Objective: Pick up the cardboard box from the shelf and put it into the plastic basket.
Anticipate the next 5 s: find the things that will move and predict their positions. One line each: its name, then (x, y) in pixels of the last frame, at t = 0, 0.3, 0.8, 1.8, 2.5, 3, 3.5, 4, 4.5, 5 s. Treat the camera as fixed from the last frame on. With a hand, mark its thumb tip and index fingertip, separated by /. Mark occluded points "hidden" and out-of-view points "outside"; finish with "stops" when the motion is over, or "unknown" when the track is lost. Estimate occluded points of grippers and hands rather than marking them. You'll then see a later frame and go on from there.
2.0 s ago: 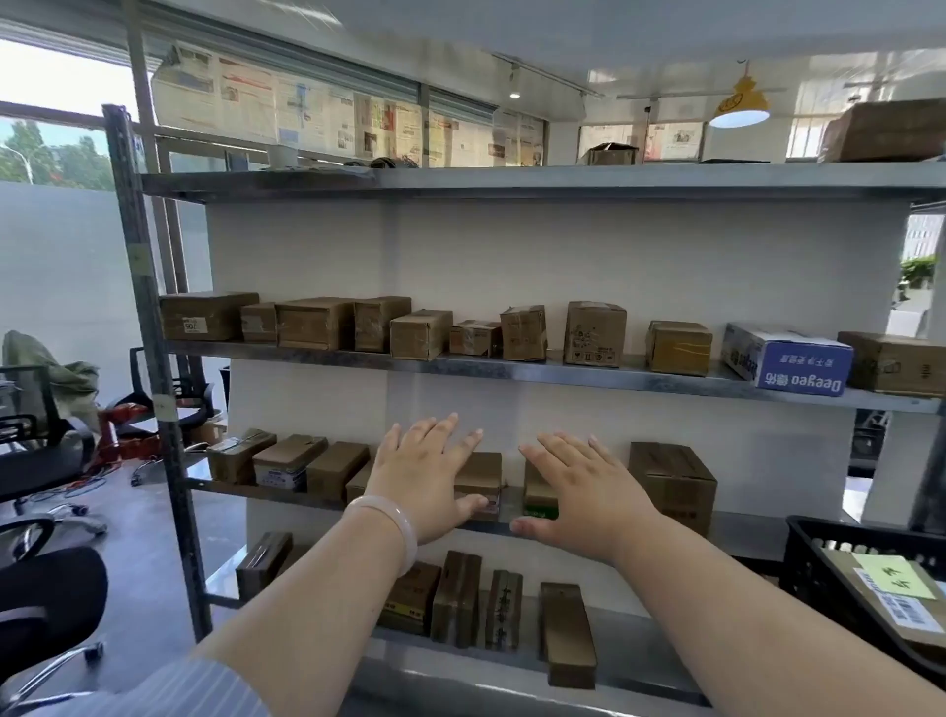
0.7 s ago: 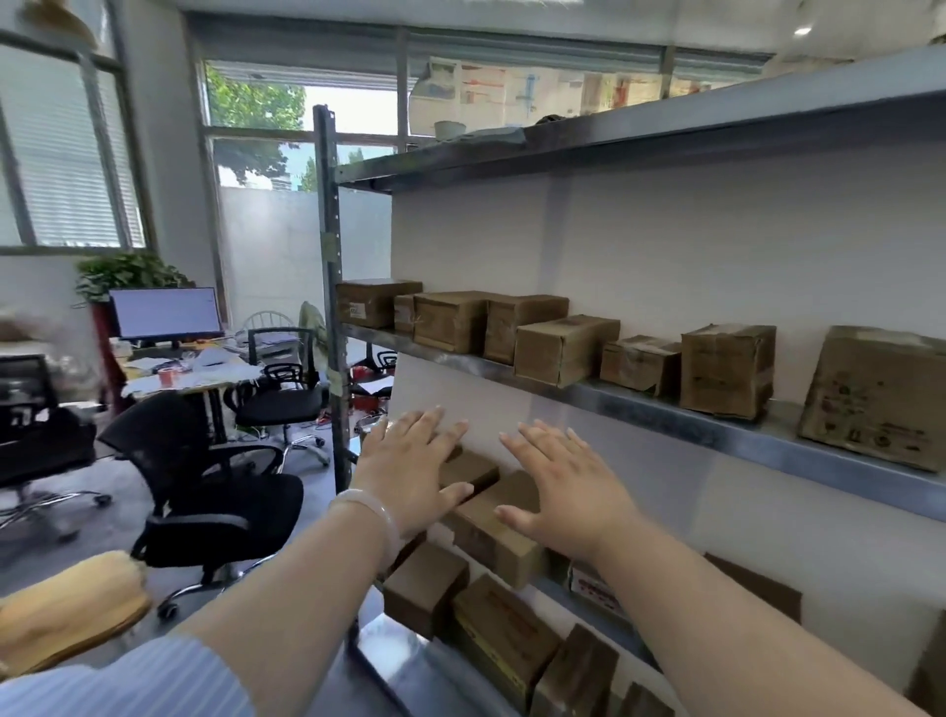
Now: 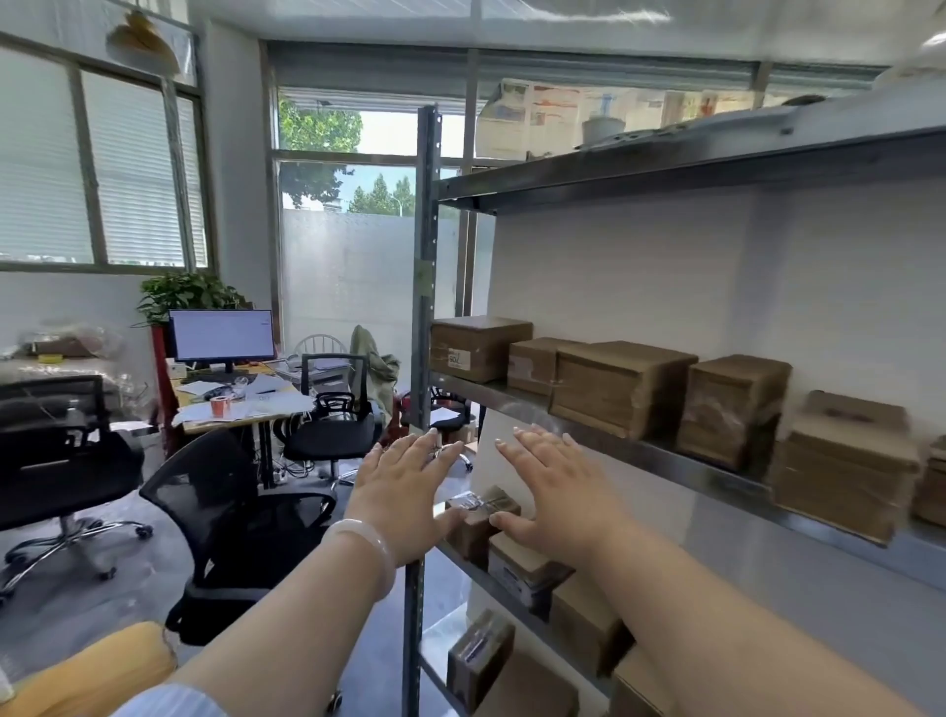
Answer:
cardboard box with green note and small end label: (479, 347) (479, 347) (479, 347) (477, 351) (471, 344) (462, 318) (442, 319) (448, 329) (433, 308) (447, 307)
left hand: (468, 499)/(461, 430) (438, 463)/(432, 408) (447, 374)/(442, 336) (446, 313)/(454, 320) (442, 327)/(445, 316) (429, 330)/(423, 299) (412, 330)/(424, 304) (409, 341)/(418, 305) (414, 328)/(395, 288) (405, 323)/(402, 288)
right hand: (488, 510)/(497, 428) (444, 465)/(455, 406) (442, 361)/(453, 325) (480, 318)/(495, 329) (469, 334)/(494, 330) (444, 323)/(484, 309) (435, 328)/(439, 304) (432, 334)/(463, 319) (433, 317)/(433, 300) (441, 320)/(462, 287)

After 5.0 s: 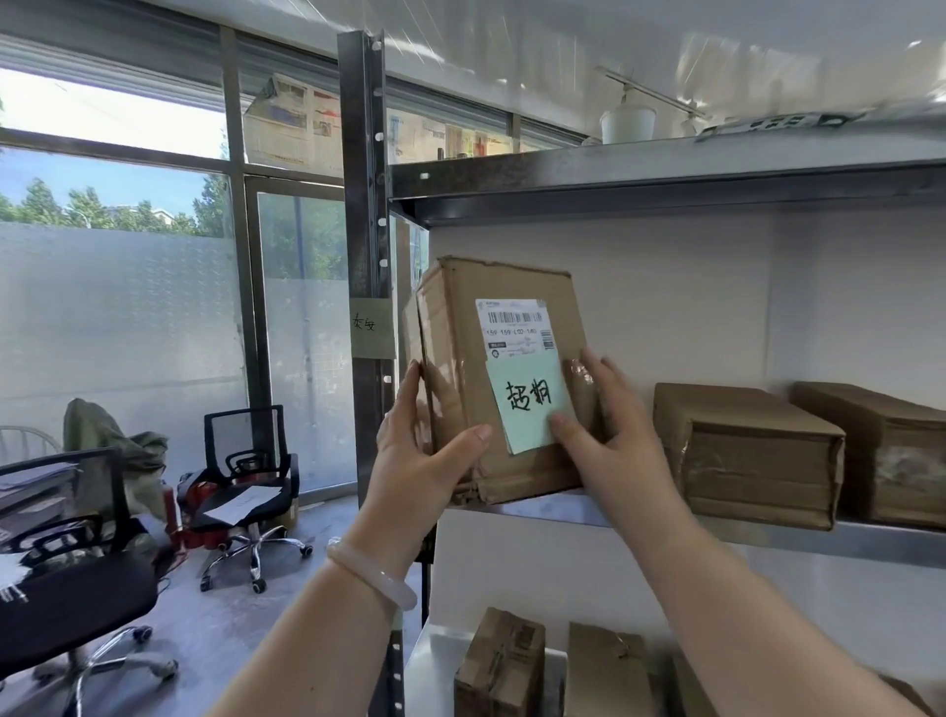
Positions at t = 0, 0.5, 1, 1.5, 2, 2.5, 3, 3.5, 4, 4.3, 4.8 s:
cardboard box with green note and small end label: (506, 380) (825, 384) hidden hidden hidden hidden hidden hidden hidden hidden hidden
left hand: (497, 433)/(423, 357) (781, 431)/(713, 331) unknown
right hand: (549, 411)/(576, 345) (870, 455)/outside unknown

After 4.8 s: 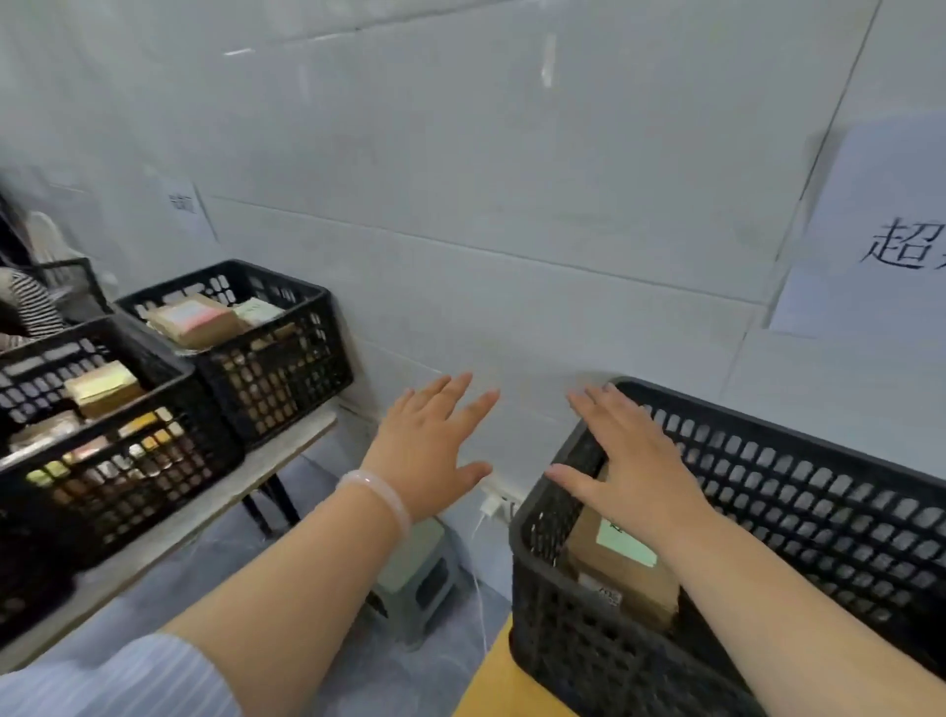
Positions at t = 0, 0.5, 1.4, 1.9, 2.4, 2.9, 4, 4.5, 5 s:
left hand: (493, 455)/(495, 377) outside unknown
right hand: (546, 464)/(567, 383) outside unknown

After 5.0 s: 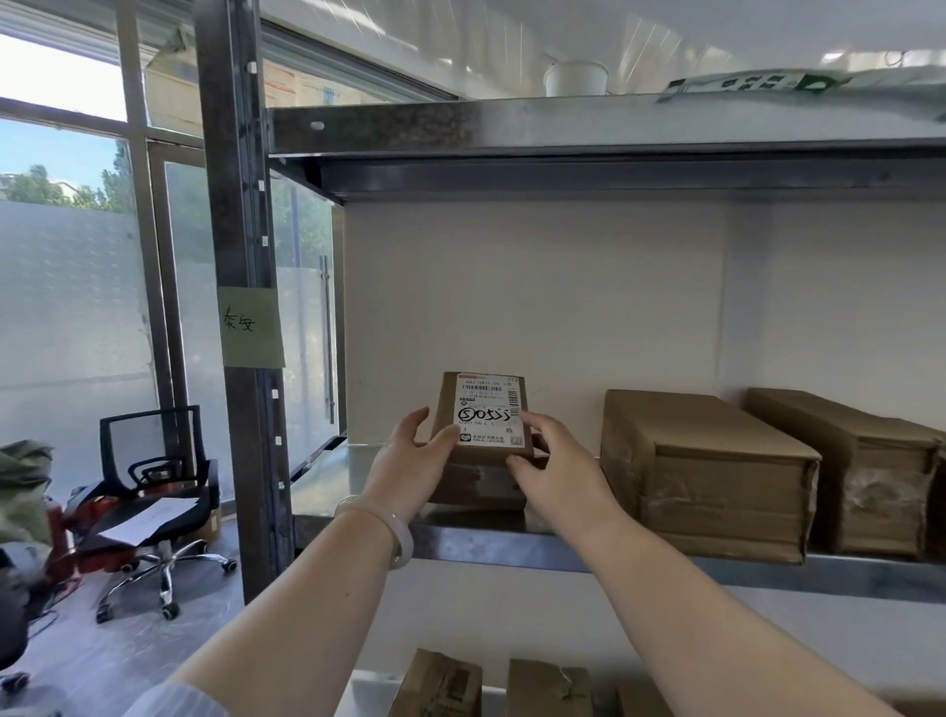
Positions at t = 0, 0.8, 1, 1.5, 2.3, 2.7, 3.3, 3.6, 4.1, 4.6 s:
large cardboard box with green note: (709, 473) (709, 473) (709, 473) (712, 469) (687, 389) (674, 374) (670, 385) (671, 387) outside hidden
left hand: (456, 422)/(431, 405) (566, 382)/(550, 333) (650, 398)/(628, 361) (668, 425)/(655, 400) (754, 406)/(616, 355) (715, 424)/(604, 347) (694, 445)/(592, 365) (696, 450)/(585, 364) outside/(900, 423) unknown
right hand: (510, 456)/(515, 411) (608, 329)/(606, 280) (712, 372)/(700, 333) (746, 421)/(749, 437) (765, 407)/(736, 359) (746, 418)/(785, 362) (718, 454)/(708, 397) (716, 466)/(729, 394) outside unknown

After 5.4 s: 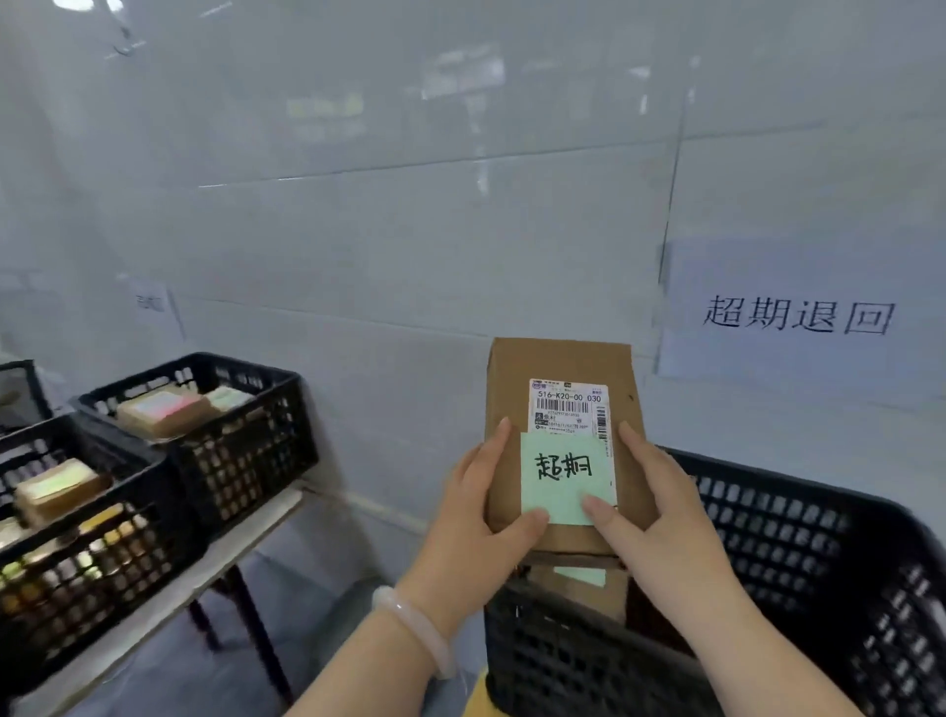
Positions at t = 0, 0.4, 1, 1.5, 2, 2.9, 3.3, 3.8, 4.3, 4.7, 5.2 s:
large cardboard box with green note: (566, 451) (601, 487) (585, 505) (586, 500) (588, 483) hidden hidden hidden hidden hidden hidden
left hand: (538, 509)/(505, 423) (584, 516)/(570, 447) (569, 529)/(567, 492) (584, 549)/(572, 526) (481, 532)/(472, 464) unknown
right hand: (582, 496)/(619, 418) (612, 524)/(655, 467) (583, 558)/(616, 483) (588, 569)/(603, 508) (503, 532)/(515, 454) unknown

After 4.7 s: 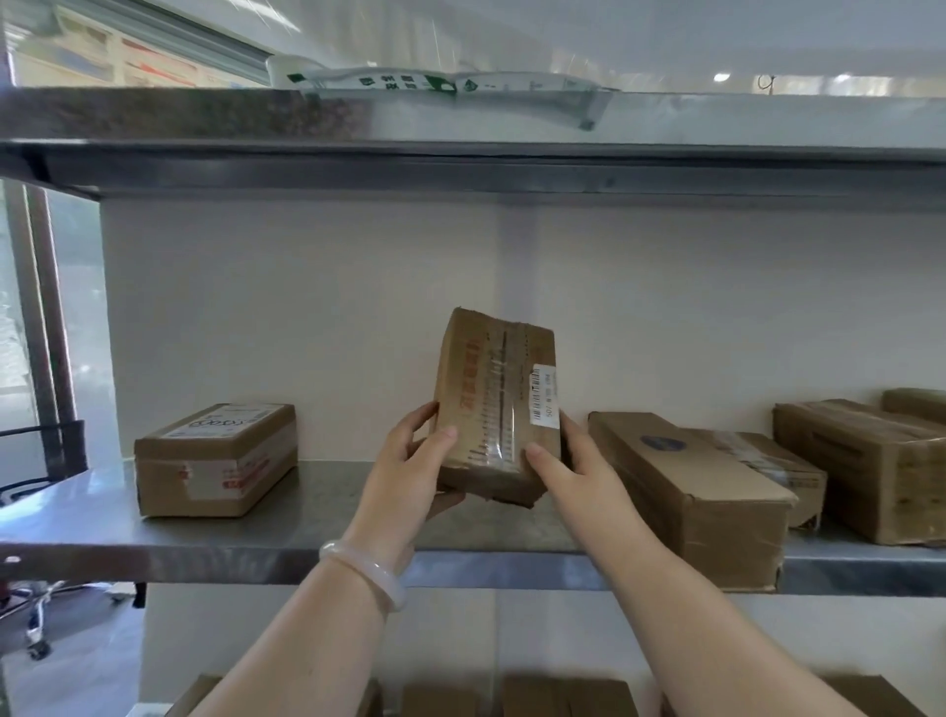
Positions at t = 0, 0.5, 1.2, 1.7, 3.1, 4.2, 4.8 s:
narrow taped cardboard box: (498, 407) (468, 430) (433, 461) (436, 446) (436, 446) (436, 446) hidden
long cardboard box with blue note: (695, 497) (695, 497) (695, 497) (695, 497) (663, 410) (902, 544) hidden
left hand: (452, 427)/(446, 402) (465, 411)/(443, 410) (432, 426)/(430, 389) (534, 415)/(525, 357) (651, 437)/(615, 386) (890, 660)/(808, 498) unknown
right hand: (525, 441)/(537, 398) (508, 434)/(503, 396) (447, 434)/(443, 412) (590, 374)/(586, 324) (685, 463)/(703, 409) outside unknown

